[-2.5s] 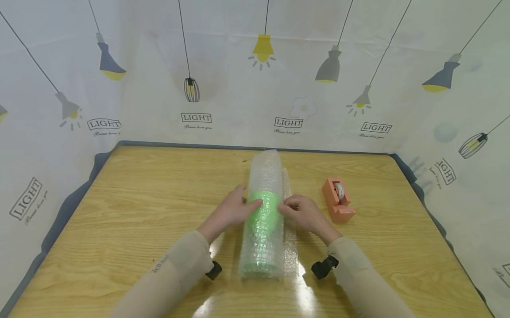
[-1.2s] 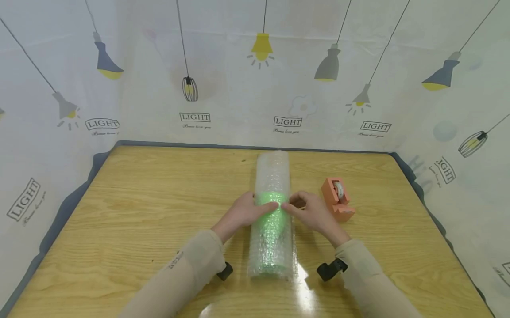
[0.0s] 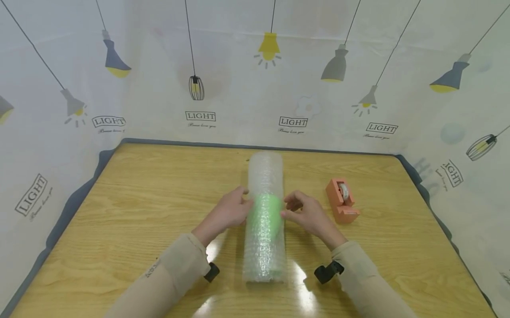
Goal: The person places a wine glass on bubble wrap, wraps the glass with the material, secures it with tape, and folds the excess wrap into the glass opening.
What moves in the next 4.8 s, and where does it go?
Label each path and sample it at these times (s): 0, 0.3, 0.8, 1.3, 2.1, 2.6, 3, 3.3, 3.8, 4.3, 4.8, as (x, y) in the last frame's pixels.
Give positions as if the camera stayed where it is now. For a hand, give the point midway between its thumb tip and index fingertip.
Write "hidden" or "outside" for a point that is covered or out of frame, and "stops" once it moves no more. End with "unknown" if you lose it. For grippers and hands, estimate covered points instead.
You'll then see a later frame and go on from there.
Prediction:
green wine glass in bubble wrap: (265, 218) (267, 218) (274, 218) (276, 218) (268, 219) (272, 219) (276, 220) (278, 220) (272, 220) (266, 219) (267, 221)
left hand: (252, 193) (258, 197) (265, 197) (266, 196) (257, 197) (262, 199) (270, 201) (270, 199) (262, 199) (255, 198) (258, 199)
right hand: (283, 205) (285, 205) (285, 204) (285, 207) (276, 209) (287, 205) (284, 208) (284, 210) (280, 212) (272, 215) (277, 211)

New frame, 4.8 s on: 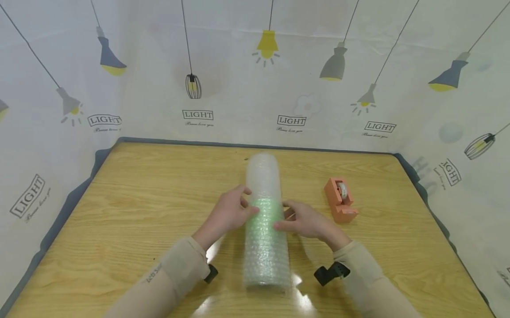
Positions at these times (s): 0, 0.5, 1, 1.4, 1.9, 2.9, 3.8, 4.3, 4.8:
green wine glass in bubble wrap: (265, 221) (270, 222) (274, 222) (278, 222) (276, 221) (280, 222) (281, 222) (280, 222) hidden
left hand: (256, 199) (264, 202) (268, 205) (277, 207) (280, 206) (285, 207) stops
right hand: (275, 211) (274, 213) (280, 216) (290, 215) (288, 213) (347, 194) (340, 208) (340, 208) (340, 200)

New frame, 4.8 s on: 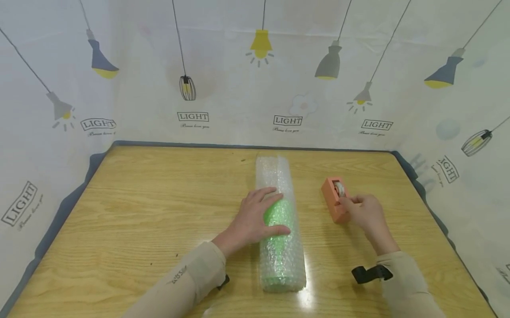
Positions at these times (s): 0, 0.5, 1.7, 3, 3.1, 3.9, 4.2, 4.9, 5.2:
piece of clear tape: (342, 199) (345, 202) (352, 216) (353, 217) (353, 217) (352, 219) (352, 222) (334, 218) (321, 214)
right hand: (338, 199) (342, 201) (347, 216) (348, 218) (348, 218) (349, 222) (348, 225) (328, 218) (318, 214)

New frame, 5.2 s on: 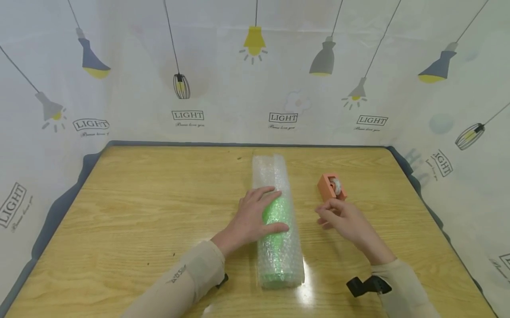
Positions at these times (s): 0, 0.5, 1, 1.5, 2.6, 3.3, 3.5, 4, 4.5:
piece of clear tape: (317, 210) (303, 210) (290, 209) (282, 210) (274, 213) (276, 213) (277, 213) hidden hidden
right hand: (314, 210) (302, 210) (289, 209) (282, 211) (279, 213) (284, 211) (287, 212) stops

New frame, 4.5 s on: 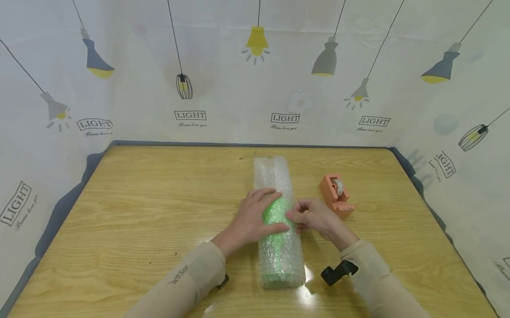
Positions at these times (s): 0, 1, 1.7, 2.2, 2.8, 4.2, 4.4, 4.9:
green wine glass in bubble wrap: (277, 223) (277, 222) (274, 220) (269, 203) (265, 183) (264, 171) (263, 171) (260, 173)
right hand: (290, 213) (289, 209) (284, 205) (279, 192) (275, 178) (277, 171) (275, 165) (269, 164)

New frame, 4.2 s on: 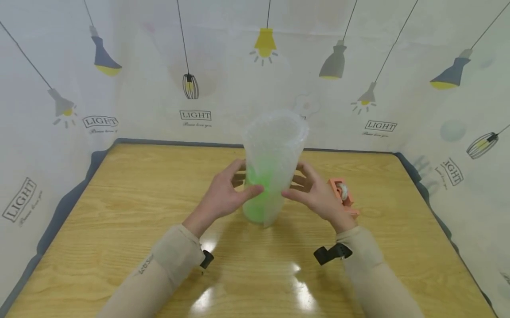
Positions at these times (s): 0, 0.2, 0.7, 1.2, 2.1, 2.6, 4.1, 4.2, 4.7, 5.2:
green wine glass in bubble wrap: (269, 173) (268, 173) (265, 175) (261, 178) (261, 182) (260, 185) (262, 188) stops
left hand: (261, 175) (260, 174) (256, 170) (254, 170) (253, 168) (257, 167) (261, 170) (259, 169) (248, 169) (259, 172)
right hand: (282, 174) (281, 168) (274, 167) (270, 169) (268, 167) (275, 170) (273, 180) (273, 180) (270, 172) (266, 177)

